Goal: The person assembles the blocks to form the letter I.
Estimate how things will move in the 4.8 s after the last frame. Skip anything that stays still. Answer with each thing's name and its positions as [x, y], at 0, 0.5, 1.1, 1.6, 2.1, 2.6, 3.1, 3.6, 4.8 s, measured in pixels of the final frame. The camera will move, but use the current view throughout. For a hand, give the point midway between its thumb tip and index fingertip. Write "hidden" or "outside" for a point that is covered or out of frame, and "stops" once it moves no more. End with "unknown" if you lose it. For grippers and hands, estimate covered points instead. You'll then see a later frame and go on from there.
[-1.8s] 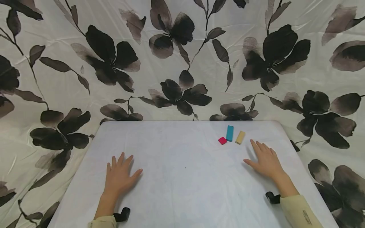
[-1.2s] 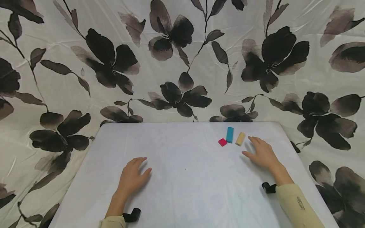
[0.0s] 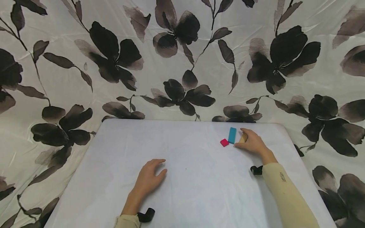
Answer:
blue rectangular block: [232, 136] [232, 136] [232, 136] [232, 134] [232, 134] [234, 131] [231, 130] [222, 135] [214, 146]
left hand: [161, 164] [163, 166] [170, 169] [175, 172] [176, 173] [175, 173] [174, 172] [178, 168] [186, 163]
right hand: [232, 136] [229, 135] [227, 135] [227, 134] [227, 134] [230, 130] [226, 130] [217, 134] [209, 145]

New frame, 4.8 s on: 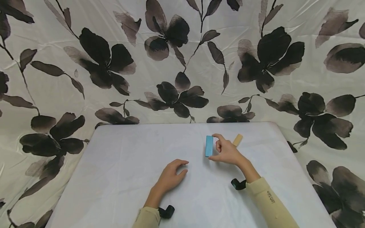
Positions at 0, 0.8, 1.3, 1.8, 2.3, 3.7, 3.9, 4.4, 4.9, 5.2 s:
blue rectangular block: [209, 146] [207, 151] [205, 153] [199, 155] [192, 158] [184, 158] stops
left hand: [183, 165] [186, 161] [187, 159] [183, 158] [179, 158] [174, 158] [175, 158] [176, 156] stops
right hand: [204, 146] [203, 151] [200, 152] [195, 154] [187, 157] [180, 157] [180, 156] stops

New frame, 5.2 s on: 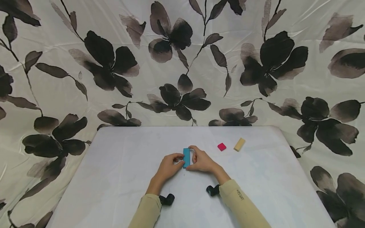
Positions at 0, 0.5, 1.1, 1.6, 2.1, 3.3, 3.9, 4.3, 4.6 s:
right hand: [182, 157] [182, 157] [182, 155] [182, 155] [187, 152] [229, 134] [235, 139] [235, 142] [234, 143]

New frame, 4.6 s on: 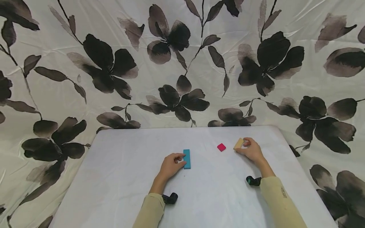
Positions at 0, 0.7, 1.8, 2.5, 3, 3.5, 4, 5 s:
natural wood rectangular block: [238, 144] [238, 144] [234, 143] [223, 147] [213, 155] [205, 160] [200, 167] [190, 174]
right hand: [234, 143] [233, 143] [229, 142] [217, 147] [207, 154] [200, 160] [194, 166] [185, 173]

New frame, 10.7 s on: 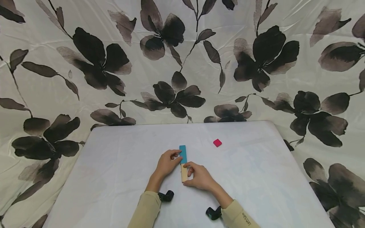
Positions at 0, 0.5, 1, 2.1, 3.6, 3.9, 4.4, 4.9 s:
left hand: [177, 154] [177, 157] [178, 161] stops
right hand: [178, 174] [179, 172] [180, 171] [182, 167] [202, 150] [206, 148] [213, 144] [214, 143]

